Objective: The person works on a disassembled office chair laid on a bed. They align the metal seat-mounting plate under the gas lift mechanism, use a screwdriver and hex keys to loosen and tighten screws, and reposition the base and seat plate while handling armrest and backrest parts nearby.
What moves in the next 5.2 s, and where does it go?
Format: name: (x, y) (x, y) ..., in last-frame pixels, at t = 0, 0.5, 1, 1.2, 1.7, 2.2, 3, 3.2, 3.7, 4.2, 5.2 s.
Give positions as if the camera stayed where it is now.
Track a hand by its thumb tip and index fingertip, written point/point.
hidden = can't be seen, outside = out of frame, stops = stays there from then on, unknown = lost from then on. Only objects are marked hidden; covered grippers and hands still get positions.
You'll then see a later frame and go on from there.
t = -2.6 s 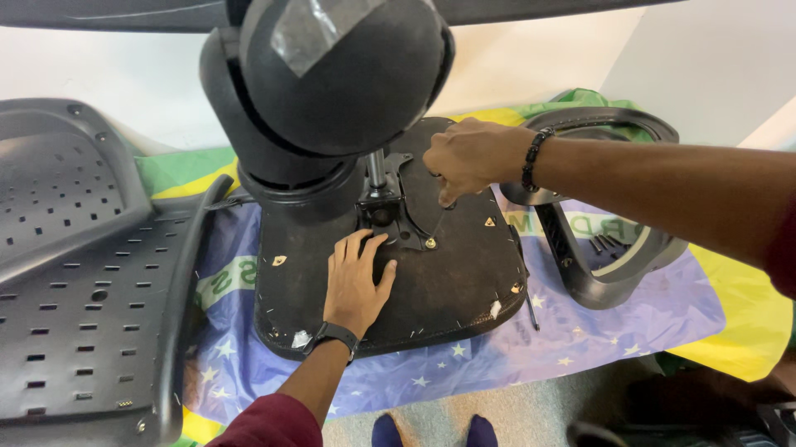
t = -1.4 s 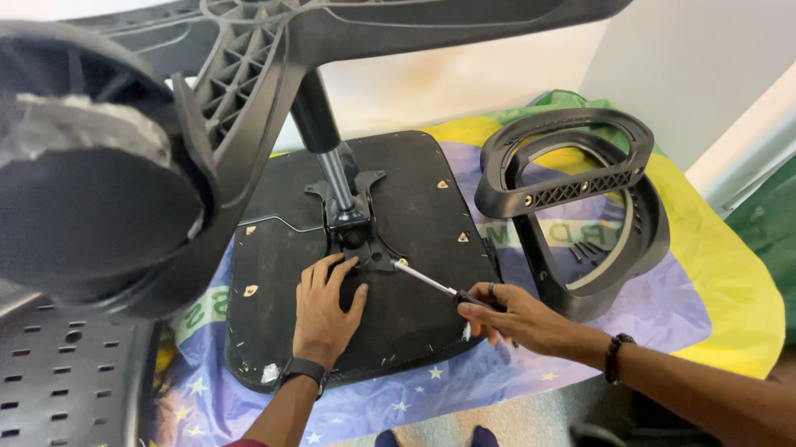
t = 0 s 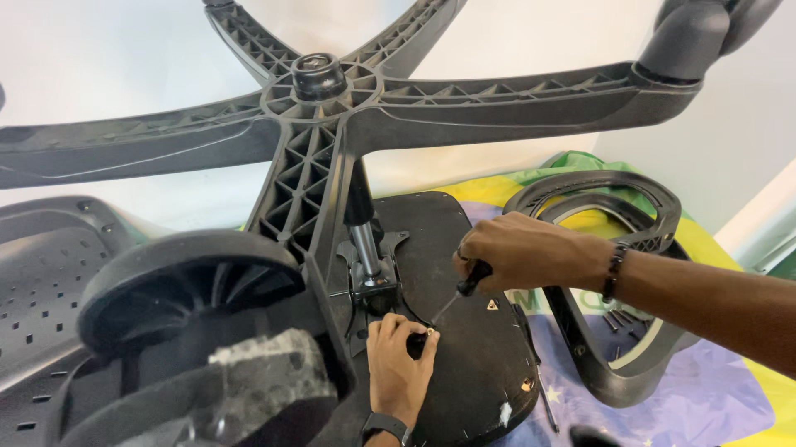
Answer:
black-handled screwdriver: (463, 291) (450, 293) (447, 295) (451, 296) (455, 296) (447, 297) (473, 368) (487, 401) outside outside hidden
left hand: (435, 334)/(422, 335) (435, 338)/(424, 335) (433, 337)/(425, 327) (433, 337)/(427, 328) (434, 337)/(424, 336) (433, 339)/(424, 336) (412, 375)/(405, 354) (413, 383)/(407, 362) (414, 386)/(408, 370) (413, 385)/(409, 372) (424, 384)/(419, 374)
right hand: (478, 287)/(468, 278) (457, 290)/(466, 279) (448, 286)/(466, 281) (447, 281)/(478, 282) (443, 277)/(467, 283) (461, 298)/(463, 283) (488, 396)/(512, 401) (497, 427)/(509, 429) outside outside outside

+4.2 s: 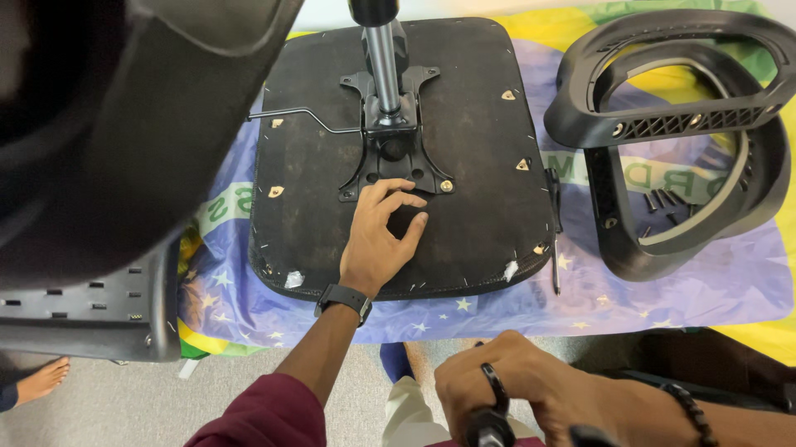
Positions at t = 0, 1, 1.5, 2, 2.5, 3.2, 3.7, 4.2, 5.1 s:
black-handled screwdriver: (489, 435) hidden hidden (513, 139) (486, 126) (476, 128) (465, 129) (468, 134) (466, 137)
left hand: (423, 218)/(420, 205) (435, 219)/(431, 208) (435, 214)/(430, 204) (451, 200)/(435, 169) (458, 188)/(455, 175) (454, 187)/(451, 174) (454, 191)/(450, 170) (451, 200)/(447, 176) (446, 209)/(448, 179)
right hand: outside/(492, 436) outside (523, 398)/(529, 385) (536, 154)/(519, 124) (504, 116)/(490, 112) (489, 123)/(482, 107) (457, 126)/(465, 105) (478, 130)/(481, 103) (488, 131)/(464, 108)

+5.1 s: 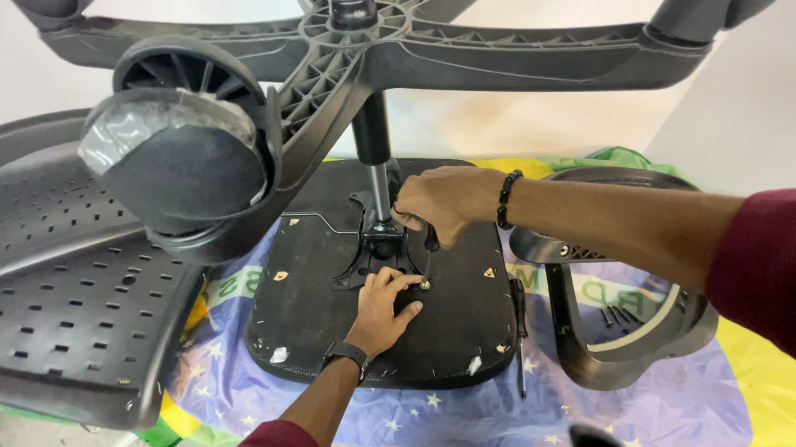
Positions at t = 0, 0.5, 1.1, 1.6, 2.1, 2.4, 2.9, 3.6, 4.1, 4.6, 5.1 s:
left hand: (419, 307)/(421, 281) (429, 285)/(419, 280) (428, 285)/(421, 271) (430, 288)/(421, 280) (427, 294)/(417, 279) (428, 295)/(418, 279) (387, 284)/(336, 256) (376, 286)/(344, 265) stops
right hand: (448, 243)/(429, 224) (428, 247)/(423, 217) (419, 204)/(409, 173) (407, 225)/(401, 193) (412, 210)/(406, 177) (419, 213)/(414, 182) (423, 215)/(420, 182) (425, 209)/(416, 168) (414, 224)/(412, 192) (418, 227)/(417, 192) (434, 216)/(433, 187)

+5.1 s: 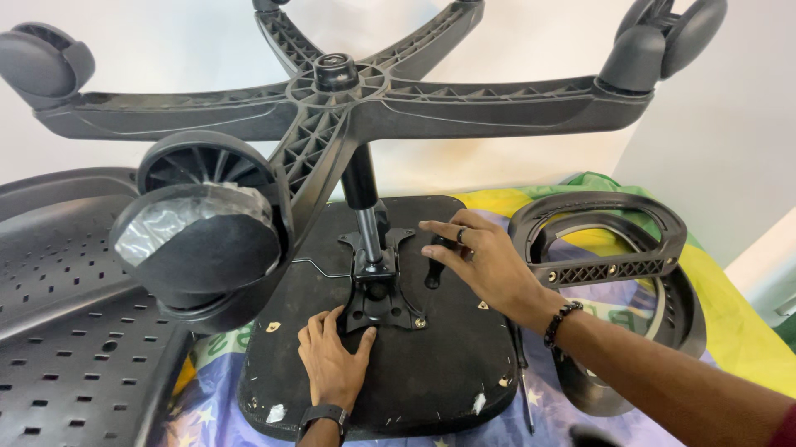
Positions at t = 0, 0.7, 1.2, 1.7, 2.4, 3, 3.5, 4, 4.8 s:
black-handled screwdriver: (432, 281) (421, 281) (417, 280) (416, 282) (415, 280) (413, 282) (411, 285) (413, 283) (420, 281)
right hand: (428, 254)/(424, 225) (417, 263)/(404, 216) (413, 263)/(404, 221) (406, 273)/(395, 232) (414, 259)/(394, 219) (405, 258)/(393, 216) (403, 257)/(387, 213) (401, 263)/(391, 221) (420, 258)/(407, 213)

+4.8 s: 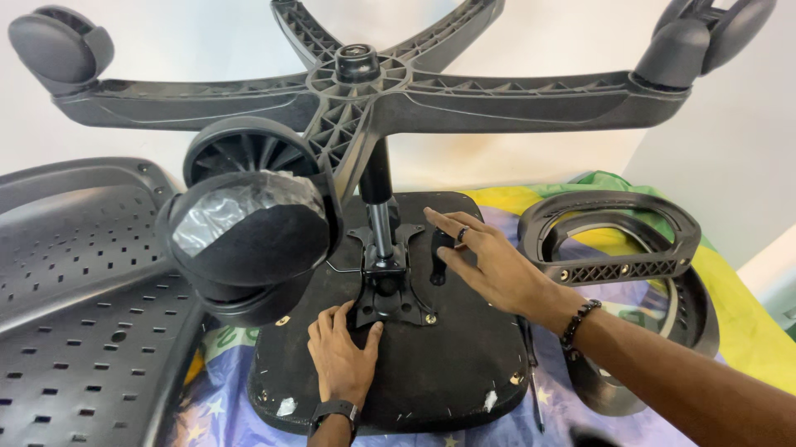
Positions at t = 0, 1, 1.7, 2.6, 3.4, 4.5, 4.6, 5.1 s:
black-handled screwdriver: (438, 276) (439, 279) (439, 276) (433, 278) (429, 281) stops
left hand: (380, 326)/(348, 304) (378, 323)/(345, 309) (378, 325)/(343, 309) (431, 323)/(427, 316) stops
right hand: (439, 252)/(426, 206) (440, 258)/(424, 213) (439, 254)/(431, 212) (436, 264)/(425, 216) (426, 263)/(411, 225) (424, 259)/(410, 225) (424, 258)/(410, 225) (415, 256)/(398, 222)

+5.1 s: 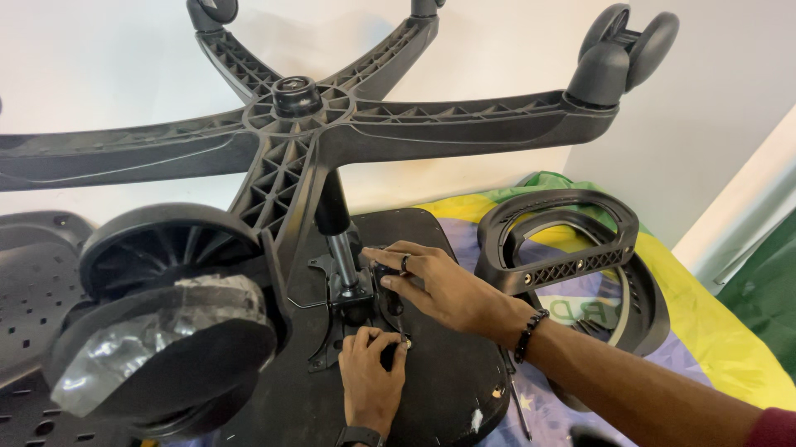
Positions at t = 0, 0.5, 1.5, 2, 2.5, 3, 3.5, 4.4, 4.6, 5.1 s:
black-handled screwdriver: (394, 305) (401, 303) (402, 299) (405, 303) (397, 306) (401, 303) (405, 305) (404, 309) (413, 305) (604, 273)
left hand: (405, 345)/(399, 338) (412, 347)/(402, 337) (414, 345)/(399, 343) (413, 345)/(401, 345) (413, 345)/(401, 345) (413, 346)/(400, 344) (413, 348)/(401, 347) (411, 353)/(398, 349) (413, 350)/(401, 347) (483, 355)/(476, 346)
right hand: (383, 280)/(361, 246) (398, 279)/(376, 241) (397, 277)/(380, 244) (395, 289)/(388, 256) (378, 300)/(382, 264) (384, 294)/(387, 261) (390, 294)/(395, 262) (383, 310)/(393, 273) (396, 291)/(402, 257) (615, 215)/(604, 207)

